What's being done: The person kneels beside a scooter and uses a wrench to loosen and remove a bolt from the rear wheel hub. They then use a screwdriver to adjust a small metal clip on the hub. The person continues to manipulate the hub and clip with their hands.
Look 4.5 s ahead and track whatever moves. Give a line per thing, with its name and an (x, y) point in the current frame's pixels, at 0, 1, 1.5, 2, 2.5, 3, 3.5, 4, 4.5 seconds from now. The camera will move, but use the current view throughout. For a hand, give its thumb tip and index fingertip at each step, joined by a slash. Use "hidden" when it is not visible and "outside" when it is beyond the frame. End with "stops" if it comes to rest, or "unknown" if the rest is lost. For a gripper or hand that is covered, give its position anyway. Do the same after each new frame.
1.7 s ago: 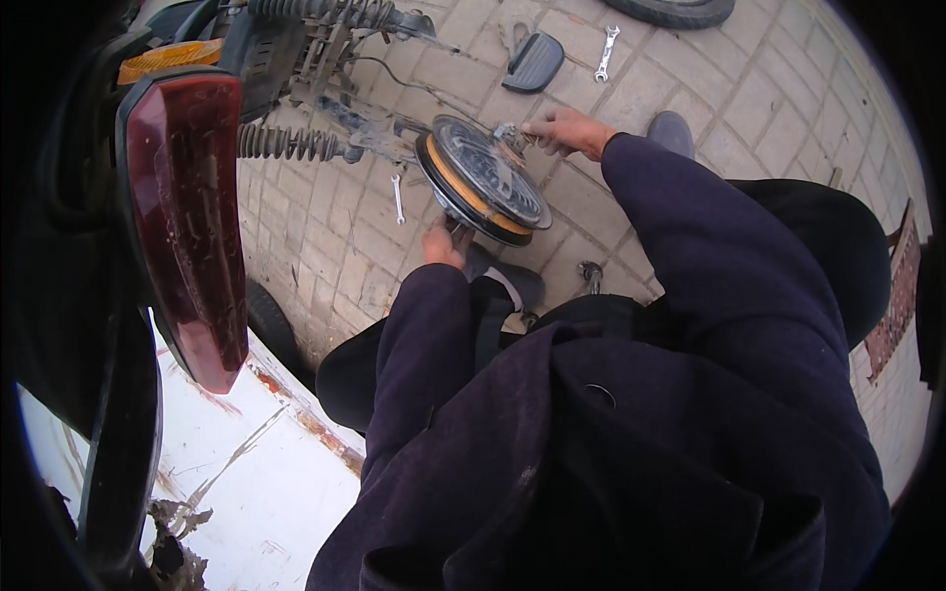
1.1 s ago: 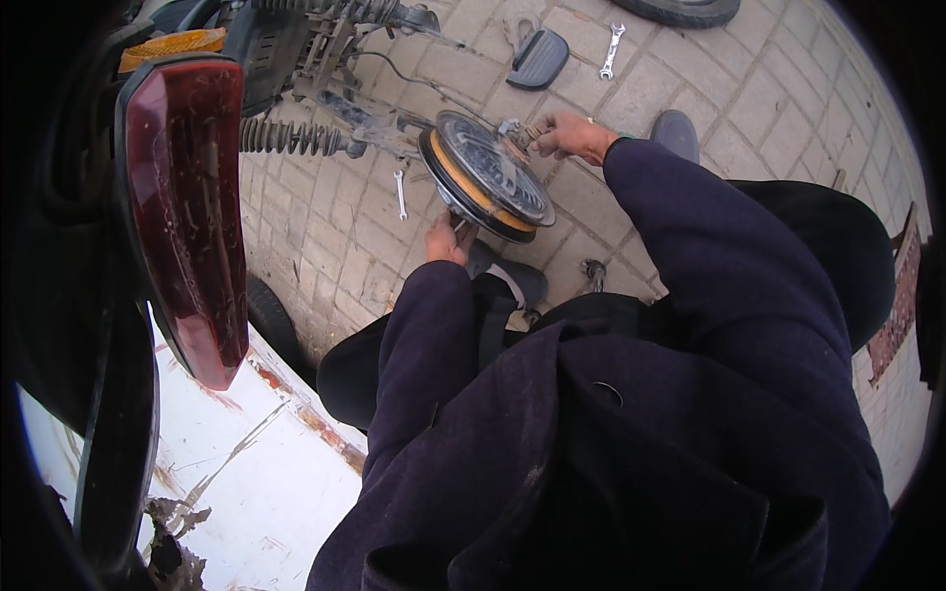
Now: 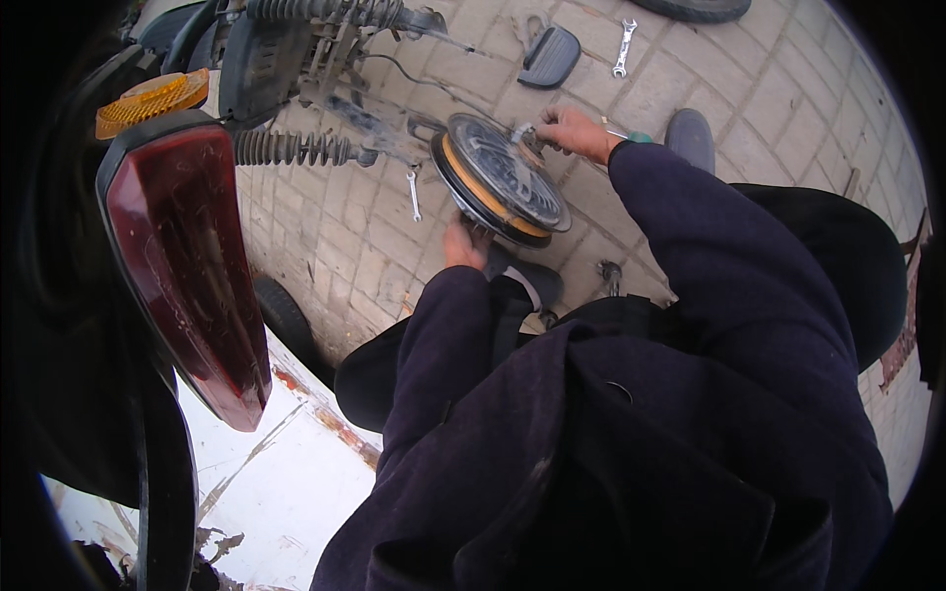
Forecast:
metal wheel hub with orange rim band: (500, 179) (500, 182) (499, 171) (478, 129) (470, 123) (461, 121) stops
small metal axle adjuster clip: (523, 134) (522, 135) (529, 120) (490, 56) (479, 54) (469, 52) stops
left hand: (458, 208)/(472, 199) (457, 209)/(471, 201) (453, 201)/(470, 192) (431, 175)/(448, 158) (422, 167)/(436, 155) (417, 170)/(433, 154) (413, 179)/(422, 162) stops
right hand: (532, 132)/(536, 134) (534, 133)/(538, 132) (538, 116)/(542, 121) (504, 52)/(513, 60) (498, 50)/(505, 60) (484, 43)/(493, 49) (483, 44)/(491, 54) (489, 39)/(494, 49) (493, 35)/(487, 58)

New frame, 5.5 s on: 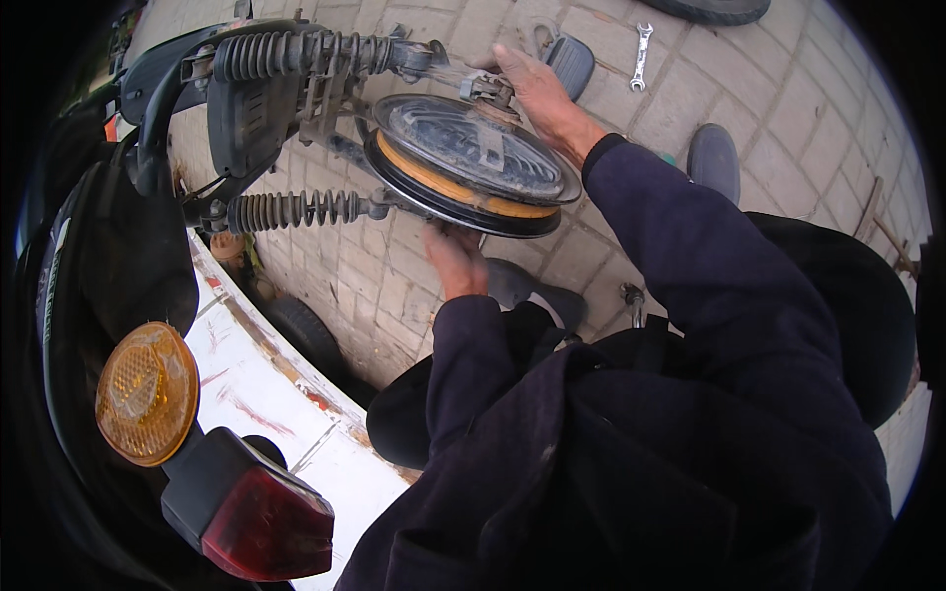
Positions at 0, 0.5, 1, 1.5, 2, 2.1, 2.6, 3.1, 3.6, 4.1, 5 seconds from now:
metal wheel hub with orange rim band: (471, 163) (471, 165) (467, 163) (467, 163) (465, 158) (466, 158) (490, 152) (508, 159) (494, 155) (527, 168) (528, 176)
small metal axle adjuster clip: (477, 86) (477, 84) (474, 86) (473, 84) (473, 84) (474, 83) (514, 91) (533, 100) (518, 94) (543, 111) (545, 127)
left hand: (430, 216)/(442, 198) (428, 220)/(440, 202) (426, 218)/(440, 200) (425, 208)/(438, 189) (422, 201)/(438, 184) (424, 199)/(441, 182) (430, 194)/(451, 192) (450, 211)/(459, 202) (443, 208)/(460, 198) (482, 214)/(500, 206) (494, 210)/(522, 218)
right hand: (496, 49)/(474, 70) (499, 46)/(474, 72) (491, 47)/(463, 70) (488, 44)/(467, 64) (484, 46)/(473, 56) (485, 49)/(478, 53) (526, 69)/(518, 74) (551, 98)/(548, 88) (538, 77)/(536, 62) (567, 98)/(556, 89) (558, 237)/(568, 185)

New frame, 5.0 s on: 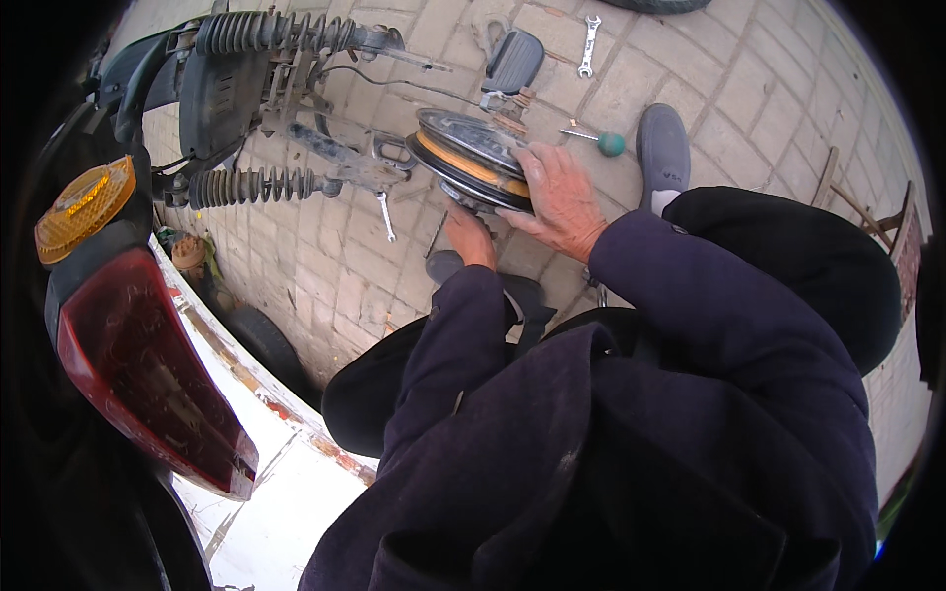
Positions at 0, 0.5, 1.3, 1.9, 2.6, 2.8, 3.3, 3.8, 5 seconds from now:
metal wheel hub with orange rim band: (479, 160) (470, 142) (483, 153) (487, 164) (487, 165) (487, 166) (486, 168) (498, 172) (488, 169)
left hand: (448, 200)/(475, 208) (435, 191)/(459, 192) (438, 195)/(461, 197) (445, 202)/(468, 205) (449, 195)/(462, 192) (451, 196)/(463, 197) (453, 196)/(464, 199) (461, 201)/(473, 203) (452, 196)/(460, 192)
right hand: (509, 210)/(516, 156) (509, 196)/(515, 140) (530, 92)/(557, 97) (520, 96)/(529, 106) (507, 109)/(514, 109) (508, 111)/(515, 111) (513, 93)/(522, 110) (516, 102)/(520, 116) (509, 115)/(510, 105)

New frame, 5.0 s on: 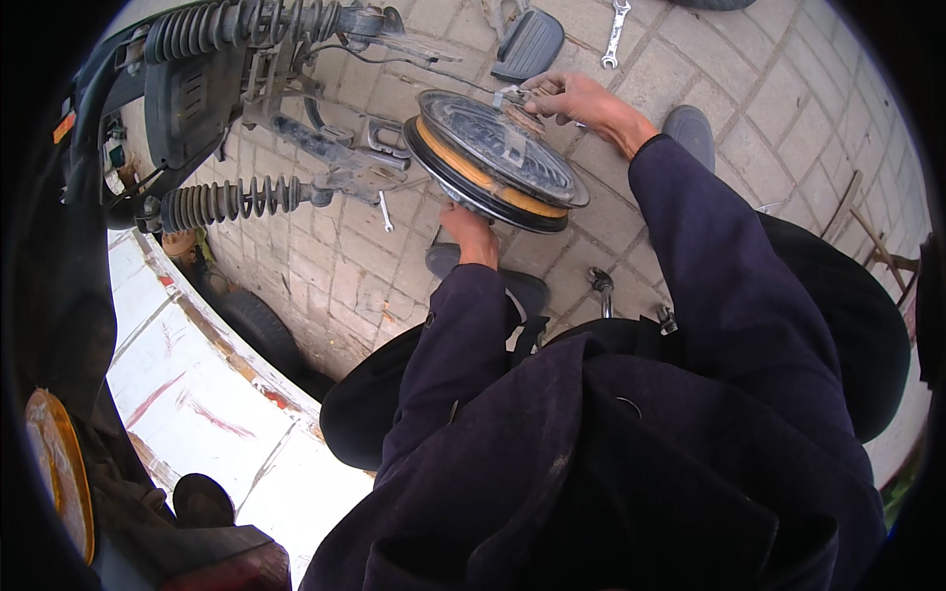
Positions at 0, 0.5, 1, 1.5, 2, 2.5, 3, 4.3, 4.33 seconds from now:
right hand: (523, 107)/(523, 93) (546, 71)/(557, 90) (538, 80)/(550, 95) (536, 79)/(545, 90) (535, 79)/(538, 88) (533, 72)/(544, 90) stops

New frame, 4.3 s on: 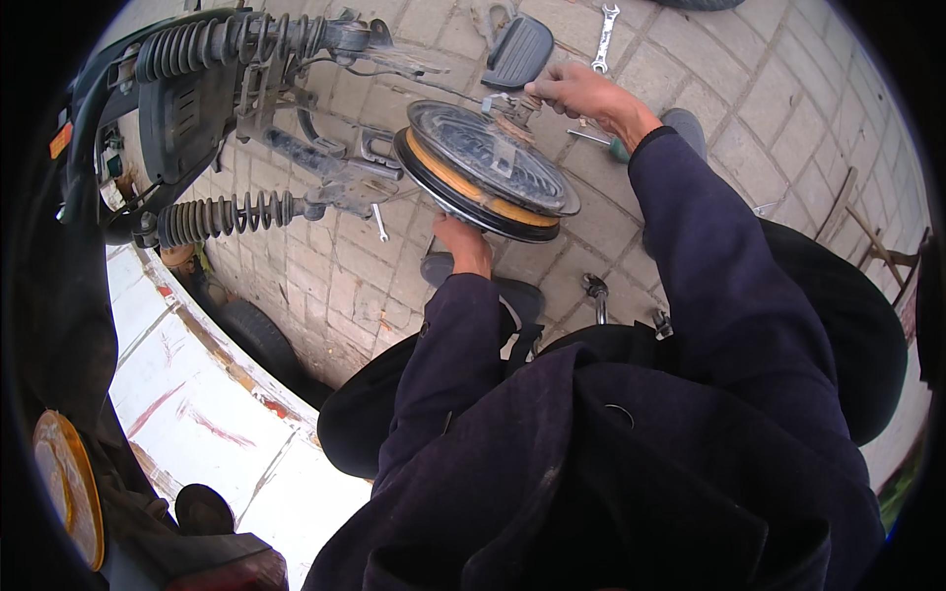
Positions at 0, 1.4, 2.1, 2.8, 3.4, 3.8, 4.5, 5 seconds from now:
rusty axle nut and washers: (534, 92) (534, 91) (532, 94) (523, 103) (520, 106) (525, 106) (531, 101) (579, 67)
right hand: (522, 87)/(535, 98) (526, 83)/(536, 95) (521, 89)/(534, 97) (516, 103)/(527, 110) (512, 107)/(517, 100) (521, 102)/(523, 104) (525, 100)/(533, 105) (569, 63)/(575, 78)

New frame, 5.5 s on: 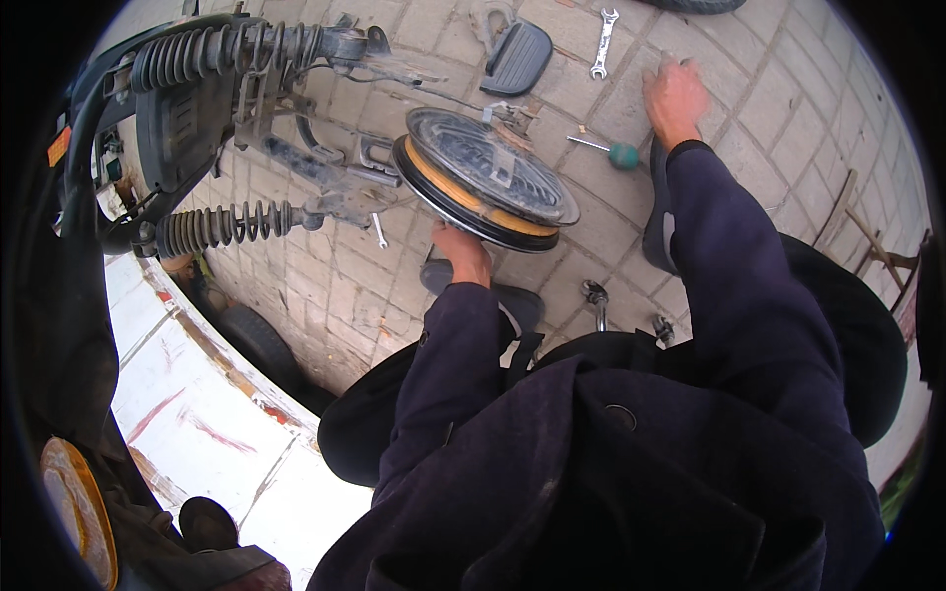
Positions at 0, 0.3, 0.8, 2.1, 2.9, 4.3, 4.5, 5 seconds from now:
metal wheel hub with orange rim band: (485, 179) (484, 178) (487, 177) (482, 178) (484, 165) (478, 182) (478, 181) (453, 167)
small metal axle adjuster clip: (498, 111) (497, 113) (501, 107) (511, 92) (709, 56) stops
rusty axle nut and washers: (642, 87) (675, 97) stops
left hand: (452, 208)/(455, 200) (451, 206)/(455, 198) (449, 204)/(453, 197) (447, 202)/(451, 196) (439, 201)/(457, 199) (443, 218)/(466, 224) (440, 220)/(461, 229) (405, 217)/(427, 230)
right hand: (643, 69)/(662, 64) (488, 98)/(500, 97) (509, 120)/(513, 107) (536, 106)/(518, 100) (607, 26)/(623, 13) (508, 102)/(517, 113) (515, 103)/(526, 116) (500, 73)/(509, 90)

